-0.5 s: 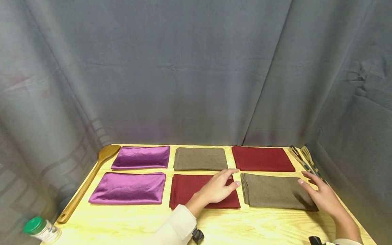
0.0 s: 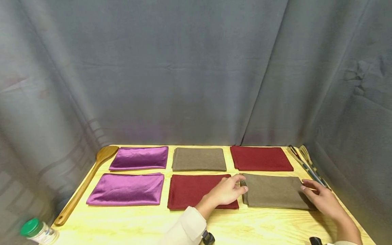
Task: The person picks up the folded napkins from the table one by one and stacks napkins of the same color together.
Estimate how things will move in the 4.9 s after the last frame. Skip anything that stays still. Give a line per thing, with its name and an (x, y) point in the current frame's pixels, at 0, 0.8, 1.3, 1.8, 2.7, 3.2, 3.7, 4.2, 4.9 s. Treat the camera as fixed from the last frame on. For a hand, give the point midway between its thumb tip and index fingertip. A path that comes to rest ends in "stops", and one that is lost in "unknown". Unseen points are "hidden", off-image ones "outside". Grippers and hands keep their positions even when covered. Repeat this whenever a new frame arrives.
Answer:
folded olive-gray napkin: (276, 191) (275, 191) (276, 192) (277, 192) (276, 192) (269, 184) (247, 173) (226, 164) (208, 155)
left hand: (250, 186) (252, 191) (257, 194) (260, 195) (260, 196) (251, 185) (227, 174) (205, 163) (187, 154)
right hand: (307, 185) (307, 189) (305, 189) (304, 189) (301, 189) (297, 182) (276, 169) (254, 162) (235, 154)

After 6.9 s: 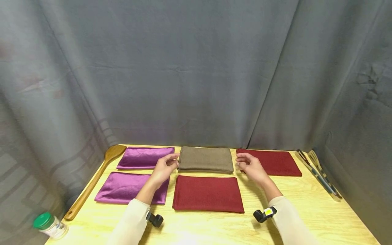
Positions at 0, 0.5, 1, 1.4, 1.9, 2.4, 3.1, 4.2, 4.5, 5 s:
folded dark red napkin: (208, 194) (208, 194) (208, 194) (208, 194) (208, 194) (208, 195) (208, 198) (211, 192) (218, 186) (239, 171)
left hand: (180, 161) (179, 178) (182, 185) (181, 190) (185, 191) (188, 192) (189, 196) (185, 188) (192, 182) (213, 166)
right hand: (240, 161) (245, 175) (243, 186) (243, 188) (241, 190) (238, 191) (237, 194) (240, 188) (248, 182) (270, 168)

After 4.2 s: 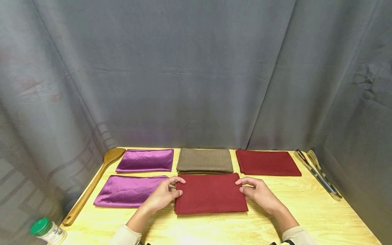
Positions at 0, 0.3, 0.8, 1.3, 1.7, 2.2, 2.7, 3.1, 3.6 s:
folded dark red napkin: (211, 194) (217, 188) (239, 172) (253, 164) (259, 163) (266, 160) stops
left hand: (185, 190) (192, 184) (213, 168) (229, 160) (236, 159) (244, 156) (248, 157) stops
right hand: (240, 189) (248, 183) (269, 168) (283, 159) (288, 159) (293, 156) (295, 155) (295, 157) (295, 159)

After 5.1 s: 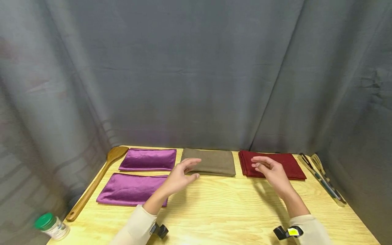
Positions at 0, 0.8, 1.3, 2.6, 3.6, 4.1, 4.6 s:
folded purple satin napkin: (134, 189) (134, 189) (134, 189) (138, 190) (142, 194) stops
left hand: (202, 169) (151, 175) (123, 178) (114, 185) (125, 189) (127, 188) (127, 192)
right hand: (258, 163) (222, 167) (198, 174) (171, 190) stops

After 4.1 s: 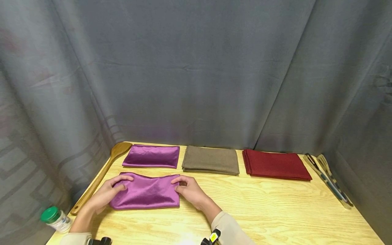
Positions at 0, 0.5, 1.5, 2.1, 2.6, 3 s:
folded purple satin napkin: (146, 191) (146, 193) (146, 190) (149, 170) (151, 157) (151, 152)
left hand: (130, 184) (130, 188) (122, 182) (124, 163) (127, 150) (128, 146)
right hand: (174, 189) (175, 189) (177, 187) (181, 167) (181, 154) (178, 150)

